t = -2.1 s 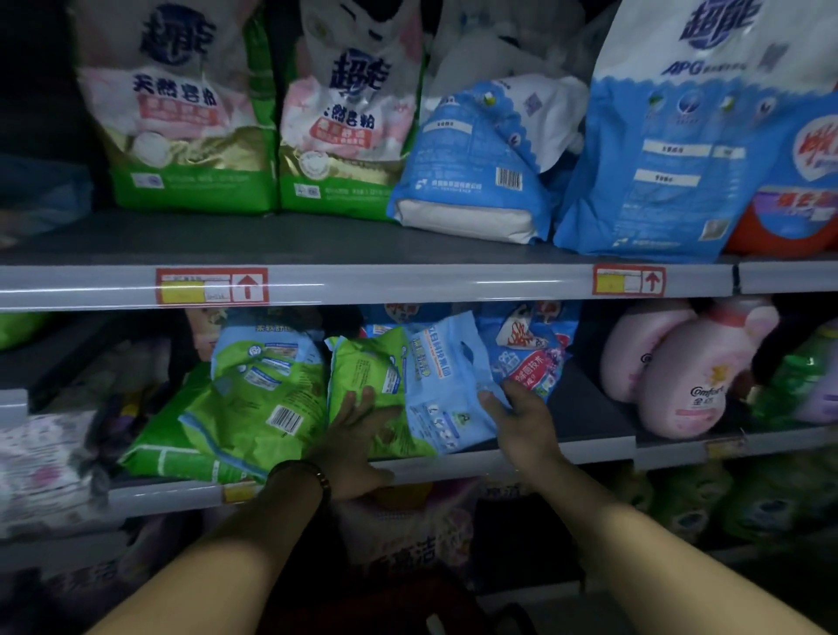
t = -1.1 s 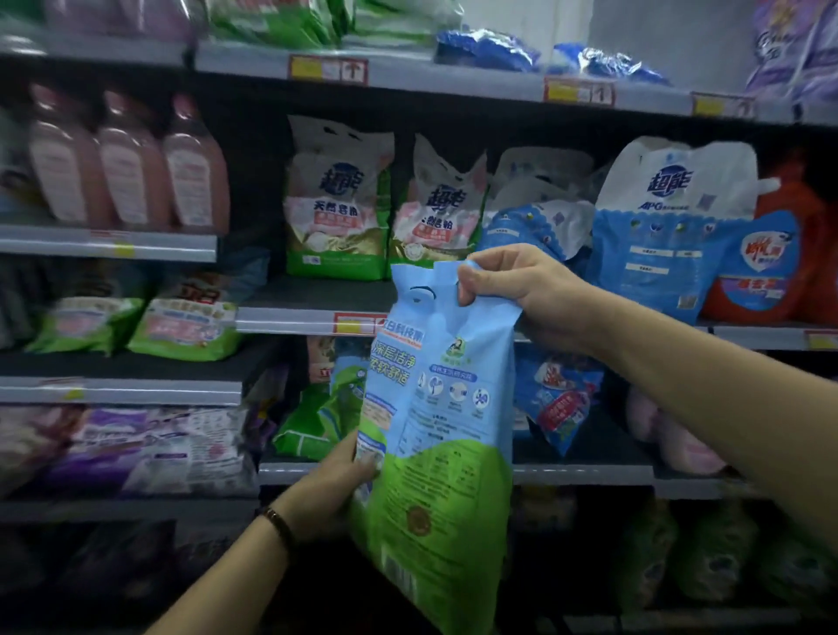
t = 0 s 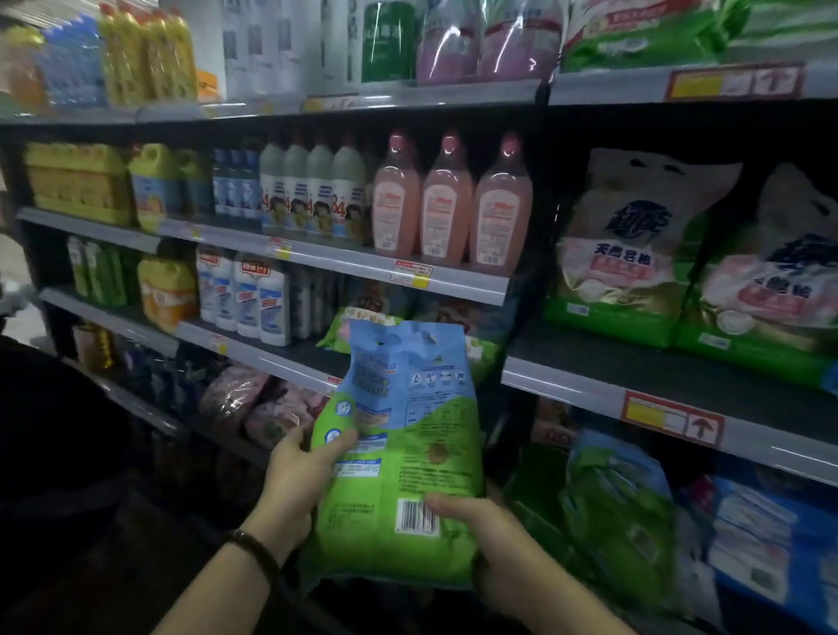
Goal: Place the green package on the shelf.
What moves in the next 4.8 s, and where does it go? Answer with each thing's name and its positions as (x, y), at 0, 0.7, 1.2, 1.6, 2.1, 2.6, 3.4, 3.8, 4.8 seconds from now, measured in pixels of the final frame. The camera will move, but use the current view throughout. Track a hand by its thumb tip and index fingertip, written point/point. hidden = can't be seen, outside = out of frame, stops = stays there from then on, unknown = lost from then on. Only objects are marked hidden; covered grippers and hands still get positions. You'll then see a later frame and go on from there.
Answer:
green and light blue detergent bag: (397, 458) (351, 321) (358, 333) stops
green and light blue detergent bag: (619, 517) (619, 517) (619, 517) (619, 517) (629, 522) (620, 518) (613, 627) outside (409, 395)
left hand: (359, 435)/(345, 429) (336, 359)/(324, 313) (360, 380)/(339, 347) (453, 456)/(459, 443) (613, 558)/(581, 520) (618, 512)/(588, 517) outside (570, 602)/(557, 600) (425, 458)/(401, 412)
right hand: (416, 524)/(415, 493) (343, 313)/(367, 314) (361, 366)/(381, 353) (445, 431)/(450, 425) (662, 580)/(667, 580) (660, 575)/(673, 587) (664, 610)/(632, 606) outside/(635, 616) (444, 381)/(445, 379)

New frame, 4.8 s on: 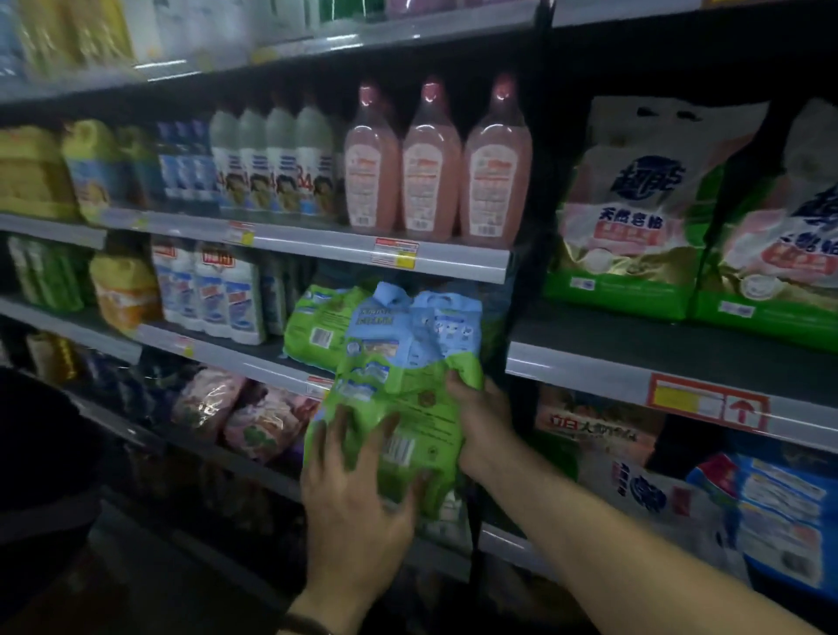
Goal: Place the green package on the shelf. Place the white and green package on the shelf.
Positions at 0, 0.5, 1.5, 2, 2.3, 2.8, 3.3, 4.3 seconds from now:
green and light blue detergent bag: (399, 393) (417, 338) (432, 347) stops
white and green soap powder bag: (635, 504) (635, 504) (635, 504) (618, 517) (614, 514) (649, 558) (747, 609) (791, 437)
left hand: (422, 469)/(391, 415) (444, 397)/(442, 349) (601, 570)/(588, 495) (660, 616)/(650, 542) (667, 625)/(639, 563) (750, 604)/(725, 586) outside/(731, 628) outside/(744, 450)
right hand: (439, 374)/(440, 371) (460, 309)/(472, 318) (706, 586)/(707, 564) outside unknown

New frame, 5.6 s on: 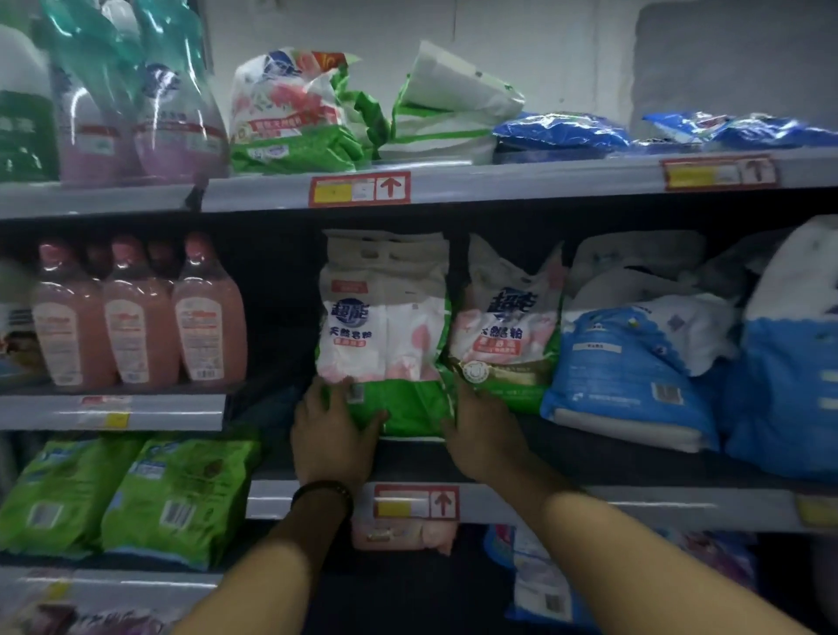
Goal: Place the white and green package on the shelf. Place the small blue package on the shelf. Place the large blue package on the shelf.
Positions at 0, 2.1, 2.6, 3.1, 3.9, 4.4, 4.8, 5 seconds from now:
white and green soap powder bag: (384, 347) (364, 339) stops
small blue detergent bag: (714, 553) (691, 555) (715, 548) (726, 564) (719, 580) stops
right hand: (442, 418)/(454, 376) (703, 544)/(702, 539) (712, 534)/(734, 530) outside/(700, 607) outside outside outside outside

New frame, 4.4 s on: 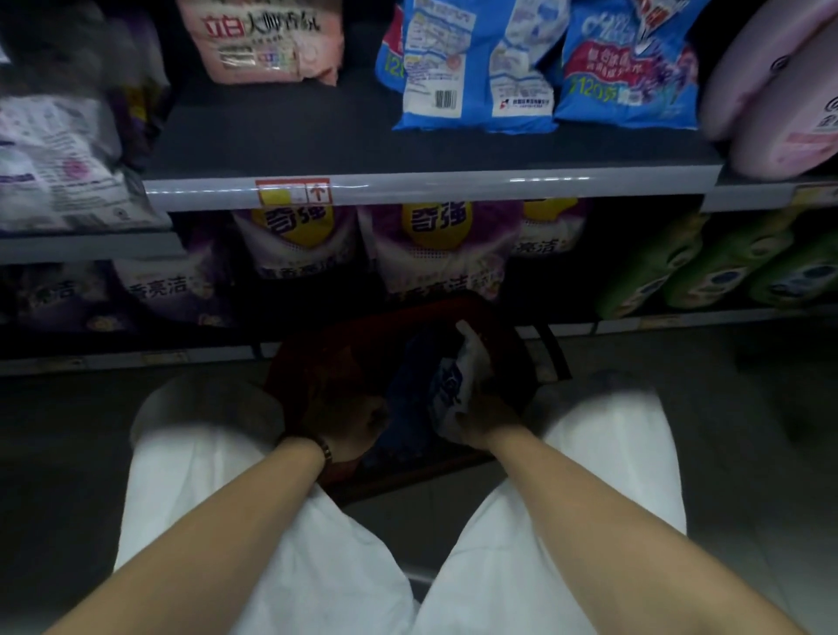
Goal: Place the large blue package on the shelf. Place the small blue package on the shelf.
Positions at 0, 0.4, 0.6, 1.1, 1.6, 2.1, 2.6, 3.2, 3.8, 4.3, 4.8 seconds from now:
large blue and white detergent pouch: (443, 390) (447, 379) (479, 375) (565, 7) hidden hidden hidden outside stops
small blue detergent bag: hidden hidden hidden hidden hidden hidden hidden (410, 406) (410, 406) (402, 397) (421, 385)
left hand: (390, 412)/(382, 428) (413, 421)/(400, 388) (464, 443)/(441, 362) (494, 256)/(434, 161) unknown
right hand: (454, 409)/(466, 391) (471, 349)/(470, 375) (478, 291)/(489, 336) unknown

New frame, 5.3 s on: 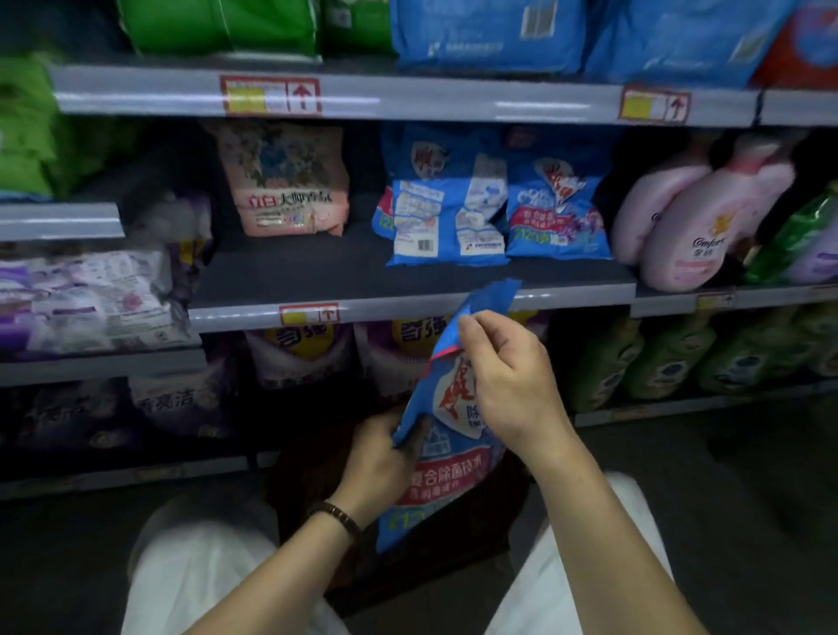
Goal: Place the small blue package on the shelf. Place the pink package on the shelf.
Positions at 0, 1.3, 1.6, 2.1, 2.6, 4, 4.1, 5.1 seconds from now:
small blue detergent bag: (445, 419) (572, 225) (570, 218) (566, 225) stops
small blue detergent bag: hidden hidden hidden hidden (396, 499) (410, 473) (410, 476) (436, 259)
left hand: (431, 413)/(430, 436) (540, 182)/(538, 193) (558, 279)/(550, 251) (516, 317)/(517, 297) (362, 455)/(369, 450) (372, 530)/(364, 487) (383, 523)/(368, 484) (404, 305)/(430, 308)
right hand: (461, 317)/(468, 360) (606, 246)/(612, 249) (549, 286)/(574, 253) (530, 320)/(535, 311) (430, 455)/(431, 457) (390, 448)/(385, 464) (409, 426)/(396, 441) (540, 260)/(511, 259)

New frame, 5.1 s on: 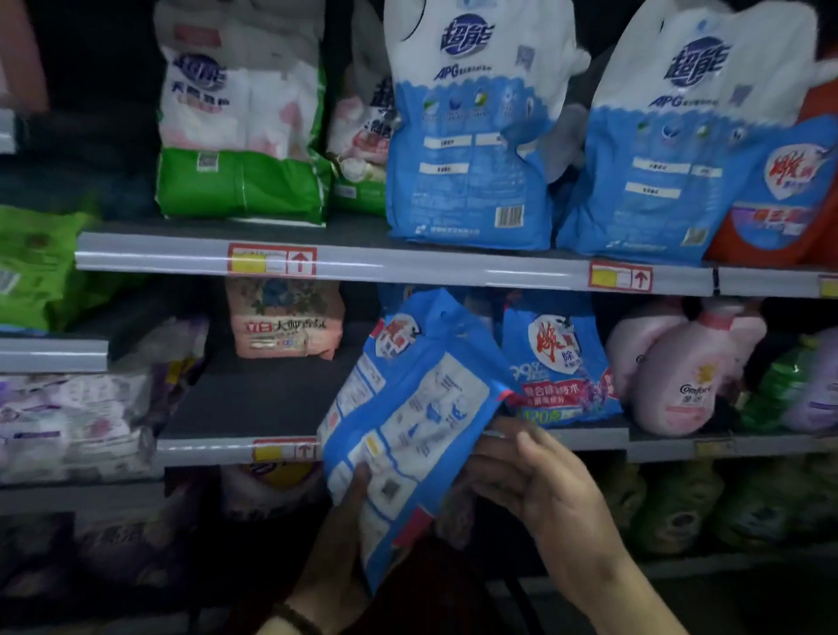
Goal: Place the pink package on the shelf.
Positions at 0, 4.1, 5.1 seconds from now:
small blue detergent bag: (412, 419) (397, 350) (397, 350)
pink detergent bag: hidden (245, 455) (230, 387)
left hand: (377, 465)/(406, 465) (230, 505)/(266, 517) (228, 441)/(234, 440)
right hand: (517, 437)/(489, 427) (308, 394)/(304, 385) (324, 427)/(314, 426)

